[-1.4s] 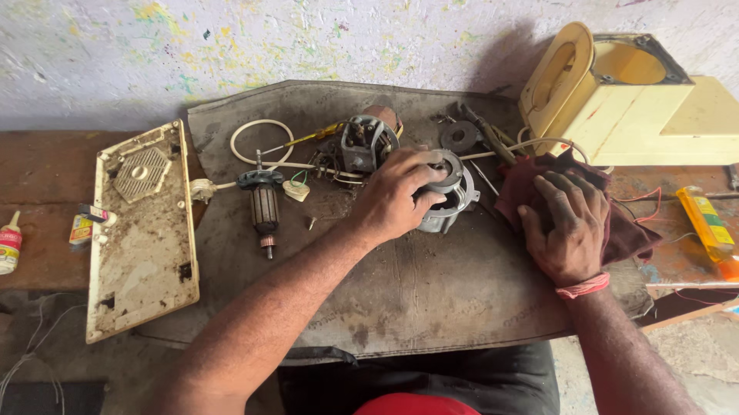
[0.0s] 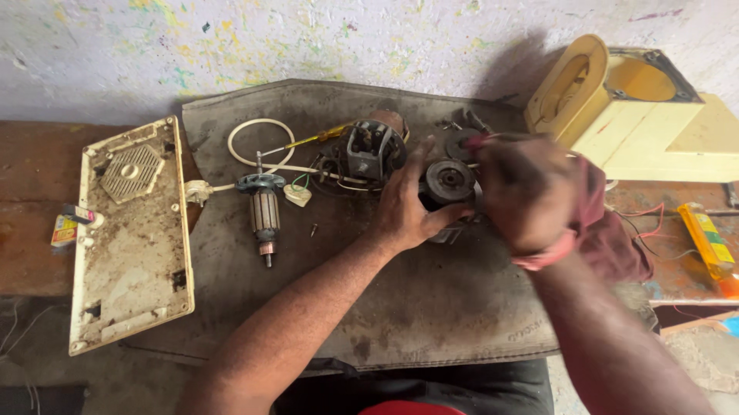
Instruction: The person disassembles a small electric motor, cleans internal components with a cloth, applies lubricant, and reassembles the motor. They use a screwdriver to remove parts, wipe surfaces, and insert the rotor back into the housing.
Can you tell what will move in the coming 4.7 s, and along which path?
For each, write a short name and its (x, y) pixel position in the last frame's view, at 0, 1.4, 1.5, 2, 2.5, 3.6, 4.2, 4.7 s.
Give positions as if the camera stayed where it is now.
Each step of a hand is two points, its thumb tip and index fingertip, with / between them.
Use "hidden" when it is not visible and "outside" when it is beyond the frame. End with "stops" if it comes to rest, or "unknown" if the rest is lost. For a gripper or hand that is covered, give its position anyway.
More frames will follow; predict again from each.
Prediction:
maroon cloth: (595, 225) (588, 206) (599, 171) (615, 213) (632, 214) stops
green-handled screwdriver: hidden (519, 231) (519, 231) (523, 228) (559, 197) (544, 163) (515, 155) (515, 129)
left hand: (468, 212)/(428, 136) (465, 209)/(424, 139) (463, 208)/(424, 140) (464, 214)/(439, 146) (456, 204)/(436, 155) (467, 214)/(444, 138) (470, 205)/(448, 148) (471, 207)/(448, 147)
right hand: (487, 150)/(486, 153) (597, 111)/(602, 119) (538, 191)/(531, 195) (527, 243)/(540, 231) (559, 191)/(584, 189) (486, 167)/(493, 161) (470, 163)/(482, 159) (470, 158)/(482, 159)

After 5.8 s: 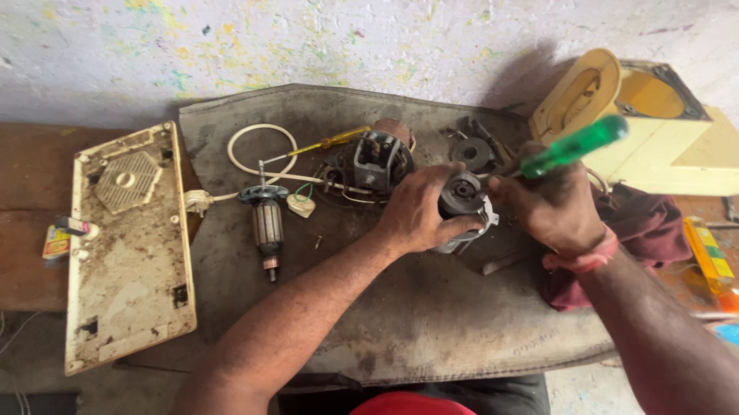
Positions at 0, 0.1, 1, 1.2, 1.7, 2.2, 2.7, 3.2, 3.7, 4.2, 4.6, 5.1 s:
green-handled screwdriver: (551, 157) (534, 162) (549, 236) (532, 235) (551, 237) (531, 238) (544, 240) (532, 239) (536, 229) (541, 231) (531, 224) (540, 220)
right hand: (486, 182)/(493, 181) (485, 183)/(493, 181) (491, 211)/(491, 204) (495, 208)/(503, 207) (494, 211)/(492, 203) (491, 211)/(497, 209) (495, 217)/(498, 215) (495, 212)/(499, 209) (488, 205)/(488, 196) stops

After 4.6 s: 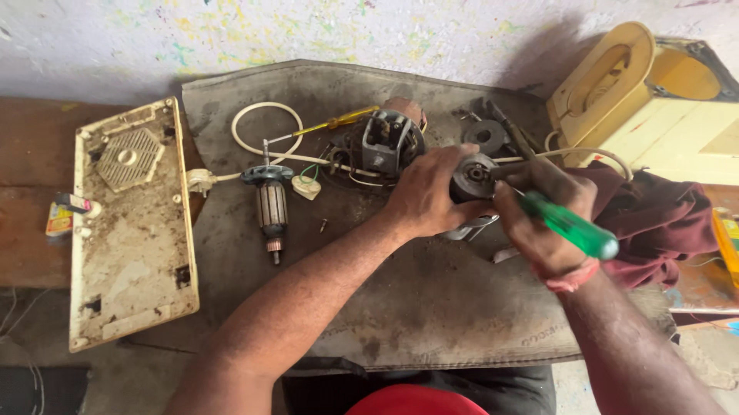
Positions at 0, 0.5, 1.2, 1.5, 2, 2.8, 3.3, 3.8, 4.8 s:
green-handled screwdriver: (550, 214) (559, 210) (572, 212) (560, 202) (561, 211) (589, 73) (402, 66) (396, 129) (421, 145)
left hand: (492, 210)/(472, 146) (493, 213)/(471, 147) (492, 215)/(470, 148) (493, 213)/(471, 148) (490, 213)/(470, 148) (497, 131)/(501, 93) (455, 117)/(453, 120) (455, 160)/(449, 155) (473, 157)/(461, 157)
right hand: (504, 186)/(510, 184) (507, 191)/(507, 184) (505, 190)/(502, 179) (507, 189)/(504, 180) (506, 185)/(506, 178) (527, 79)/(537, 70) (499, 104)/(475, 109) (463, 137)/(460, 149) (459, 149)/(450, 157)

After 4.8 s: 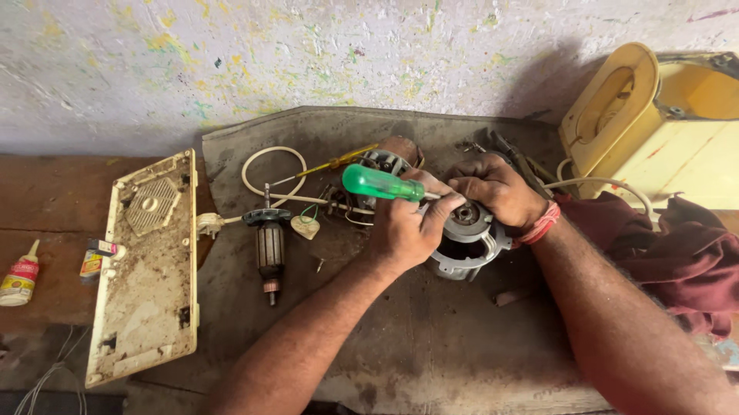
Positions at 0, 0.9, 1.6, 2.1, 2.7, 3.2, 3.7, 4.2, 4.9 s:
green-handled screwdriver: (398, 189) (376, 184) (385, 196) (404, 202) (385, 222) (402, 214) (411, 214) (400, 220) (417, 202)
left hand: (453, 199)/(441, 199) (449, 197)/(443, 197) (452, 203)/(446, 200) (454, 210)/(451, 200) (446, 218)/(441, 210) (456, 213)/(451, 203) (457, 210)/(450, 202) (451, 215)/(442, 209) (459, 207)/(451, 201)

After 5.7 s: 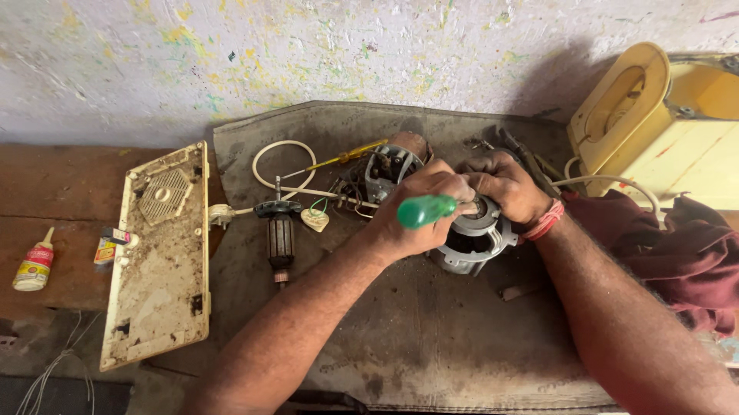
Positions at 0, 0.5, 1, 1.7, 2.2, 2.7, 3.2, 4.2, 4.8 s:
green-handled screwdriver: (435, 207) (422, 212) (414, 239) (418, 245) (411, 231) (428, 225) (421, 214) (411, 195) (413, 191)
left hand: (474, 207)/(463, 196) (467, 207)/(456, 202) (461, 215)/(447, 211) (464, 220)/(452, 214) (461, 215)/(449, 211) (470, 210)/(453, 208) (472, 204)/(463, 199) (466, 204)/(461, 196) (462, 203)/(451, 198)

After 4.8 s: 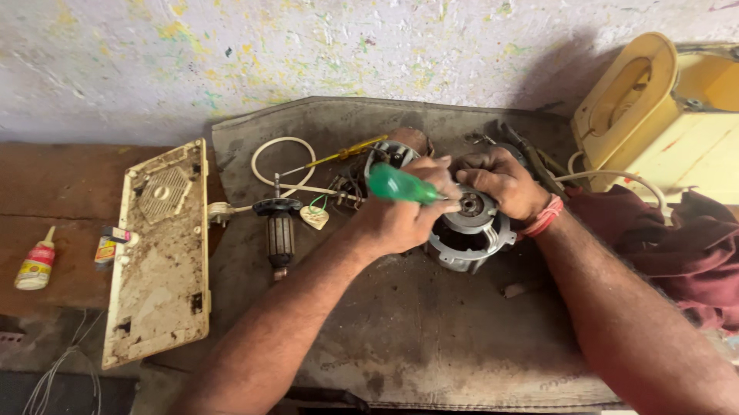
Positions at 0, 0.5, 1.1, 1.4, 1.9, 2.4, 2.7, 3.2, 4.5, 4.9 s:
green-handled screwdriver: (413, 189) (430, 186) (410, 192) (423, 192) (411, 197) (414, 195) (395, 218) (369, 193) (581, 142) (625, 191)
left hand: (462, 201)/(452, 196) (470, 201)/(460, 196) (457, 207)/(455, 181) (466, 198)/(454, 196) (460, 205)/(449, 203) (460, 208)/(447, 201) (467, 191)/(456, 184) (433, 162)/(422, 155) (443, 178)/(419, 190) (478, 245)/(462, 148)
right hand: (468, 180)/(460, 190) (468, 179)/(458, 187) (467, 178)/(459, 189) (470, 180)/(455, 185) (468, 177)/(459, 187) (467, 179)/(461, 192) (469, 178)/(459, 186) (479, 148)/(469, 183) (533, 147)/(539, 149) (545, 188)/(546, 197)

